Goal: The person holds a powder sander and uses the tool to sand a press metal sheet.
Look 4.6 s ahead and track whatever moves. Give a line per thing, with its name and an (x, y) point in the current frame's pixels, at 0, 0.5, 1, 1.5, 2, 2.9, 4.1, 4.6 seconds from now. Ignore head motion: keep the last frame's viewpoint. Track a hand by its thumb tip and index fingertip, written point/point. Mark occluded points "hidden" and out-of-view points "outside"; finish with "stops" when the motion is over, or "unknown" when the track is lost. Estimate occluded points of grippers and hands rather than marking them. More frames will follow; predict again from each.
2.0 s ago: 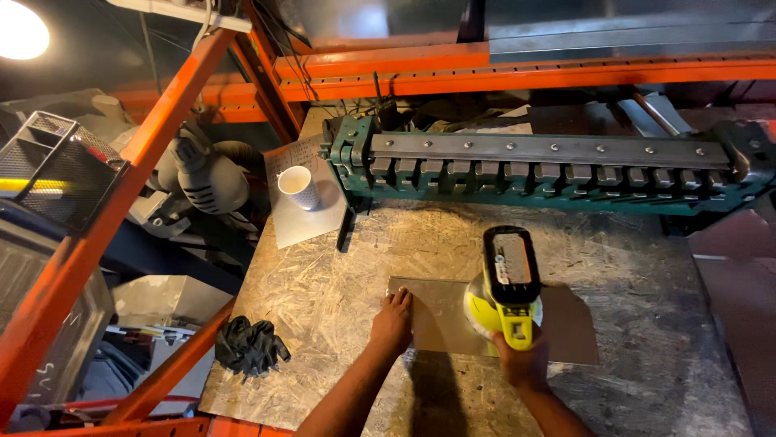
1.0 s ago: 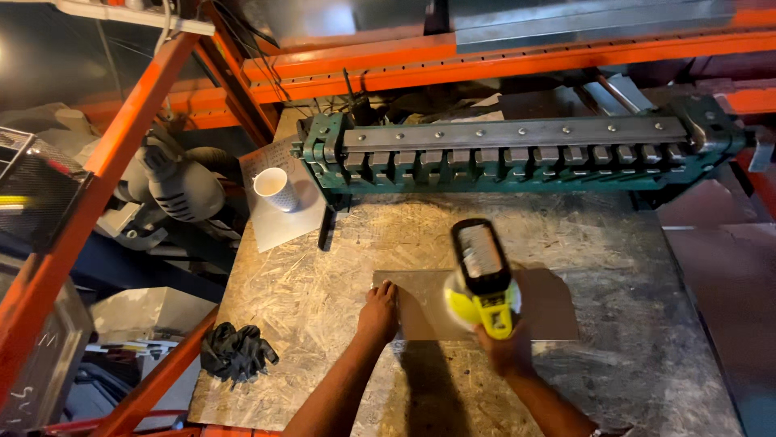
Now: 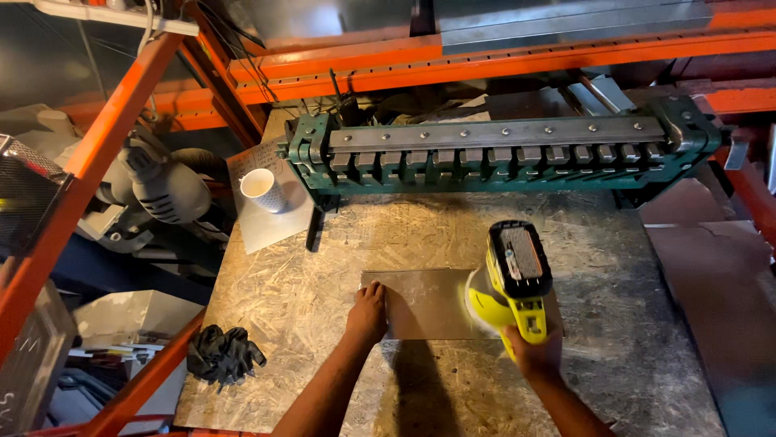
yellow-green and black cordless sander: (513, 284) (522, 271) (564, 300) (521, 299) (506, 290) (534, 304) (525, 290) (452, 280)
right hand: (505, 328)/(514, 332) (523, 309)/(529, 320) (563, 343)/(570, 358) (522, 340)/(531, 338) (506, 335)/(516, 335) (532, 348)/(539, 355) (513, 328)/(521, 334) (445, 326)/(452, 316)

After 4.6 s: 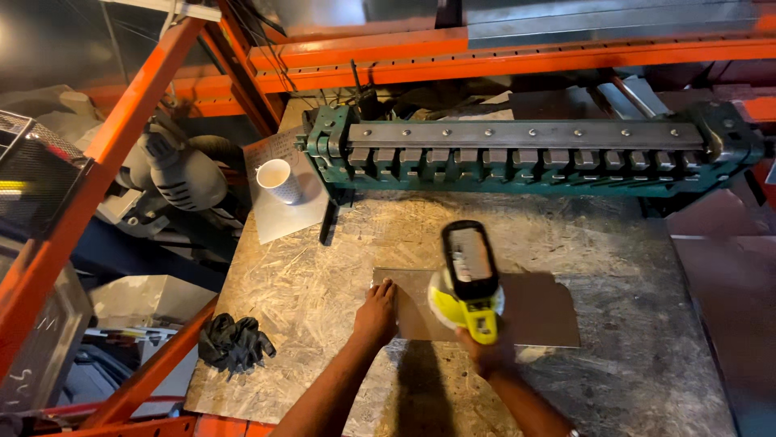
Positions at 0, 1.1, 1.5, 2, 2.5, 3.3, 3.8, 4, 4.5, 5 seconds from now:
yellow-green and black cordless sander: (468, 283) (538, 292) (456, 294) (460, 296) (540, 306) (528, 292) (465, 280) (477, 288) (567, 288) (598, 312)
right hand: (459, 330)/(466, 320) (512, 326)/(524, 328) (452, 339)/(461, 338) (467, 340)/(474, 334) (539, 347)/(560, 354) (516, 334)/(524, 338) (469, 319)/(481, 314) (479, 331)/(488, 327) (561, 324)/(563, 339) (598, 354)/(605, 372)

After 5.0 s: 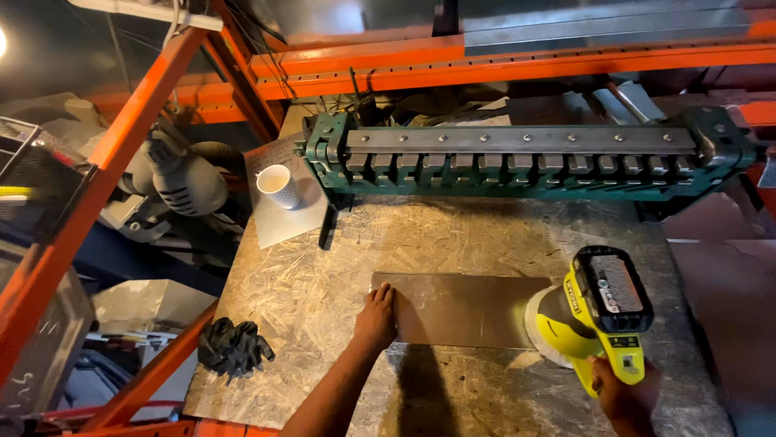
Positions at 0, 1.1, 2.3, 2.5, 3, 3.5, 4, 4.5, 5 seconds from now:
yellow-green and black cordless sander: (592, 316) (469, 292) (478, 295) (450, 283) (456, 301) (457, 296) (455, 288) (395, 284) (436, 296)
left hand: (389, 322)/(391, 288) (390, 321)/(392, 290) (389, 321)/(389, 288) (387, 319)/(389, 287) (389, 320)/(390, 288) (477, 345)/(464, 329) (452, 325)/(450, 333) (386, 316)/(392, 331) (436, 332)/(435, 340)
right hand: (592, 357)/(598, 376) (471, 337)/(482, 330) (470, 343)/(478, 333) (446, 328)/(450, 323) (452, 350)/(461, 352) (481, 367)/(488, 369) (519, 342)/(522, 309) stops

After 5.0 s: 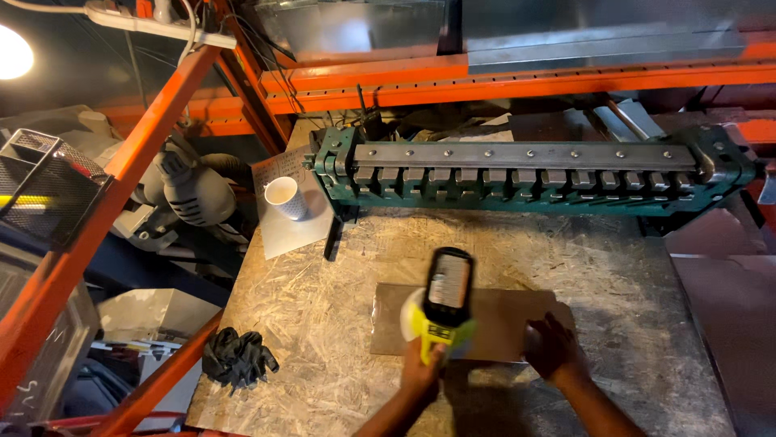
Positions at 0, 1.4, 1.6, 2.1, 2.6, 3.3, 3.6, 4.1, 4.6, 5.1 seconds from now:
yellow-green and black cordless sander: (443, 308) (398, 301) (396, 288) (389, 322) (401, 284) (431, 291) (430, 314) (430, 289) (407, 324) (404, 296)
left hand: (442, 345)/(441, 352) (399, 334)/(403, 346) (395, 317)/(400, 330) (386, 363)/(389, 376) (410, 312)/(412, 328) (434, 322)/(438, 331) (431, 354)/(437, 362) (431, 323)/(434, 326) (405, 367)/(409, 377) (407, 329)/(411, 337)

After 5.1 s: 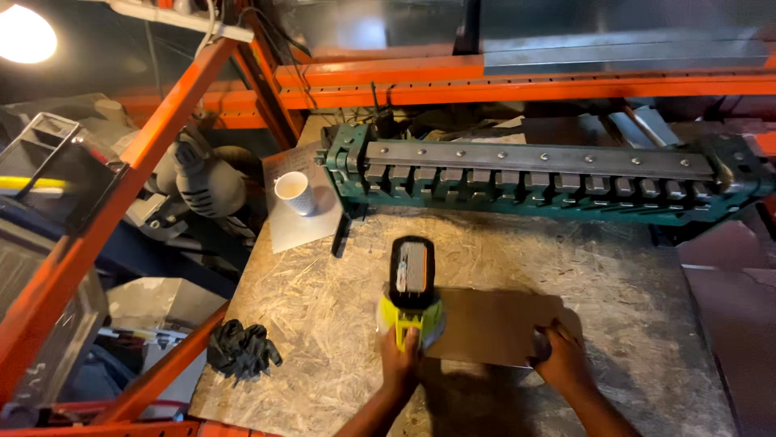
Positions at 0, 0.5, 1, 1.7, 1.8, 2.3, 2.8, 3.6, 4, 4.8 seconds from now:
yellow-green and black cordless sander: (411, 295) (420, 291) (453, 328) (450, 316) (449, 316) (453, 297) (468, 299) (433, 289) (430, 317) (410, 309)
left hand: (413, 328)/(416, 336) (420, 324)/(425, 332) (456, 371)/(455, 378) (445, 358)/(448, 363) (445, 358)/(447, 370) (458, 332)/(460, 349) (468, 335)/(473, 343) (428, 324)/(434, 331) (420, 357)/(426, 362) (406, 346)/(413, 353)

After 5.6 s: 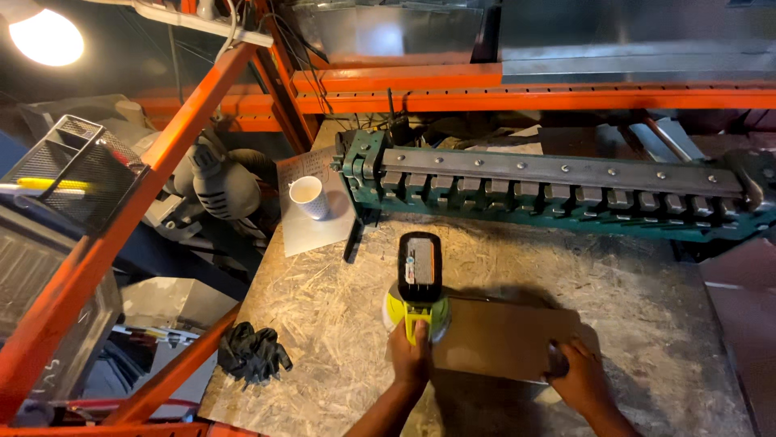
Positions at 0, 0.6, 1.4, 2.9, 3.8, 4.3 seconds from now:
yellow-green and black cordless sander: (418, 289) (457, 327) (516, 336) (469, 306) (524, 319) (531, 346)
left hand: (420, 323)/(426, 335) (462, 367)/(466, 375) (516, 369)/(516, 387) (409, 344)/(409, 309) (414, 338)/(412, 305) (419, 343)/(412, 303)
right hand: (542, 378)/(551, 340) (543, 377)/(551, 340) (548, 379)/(554, 340) (451, 347)/(470, 345) (506, 358)/(516, 383) (517, 398)/(530, 404)

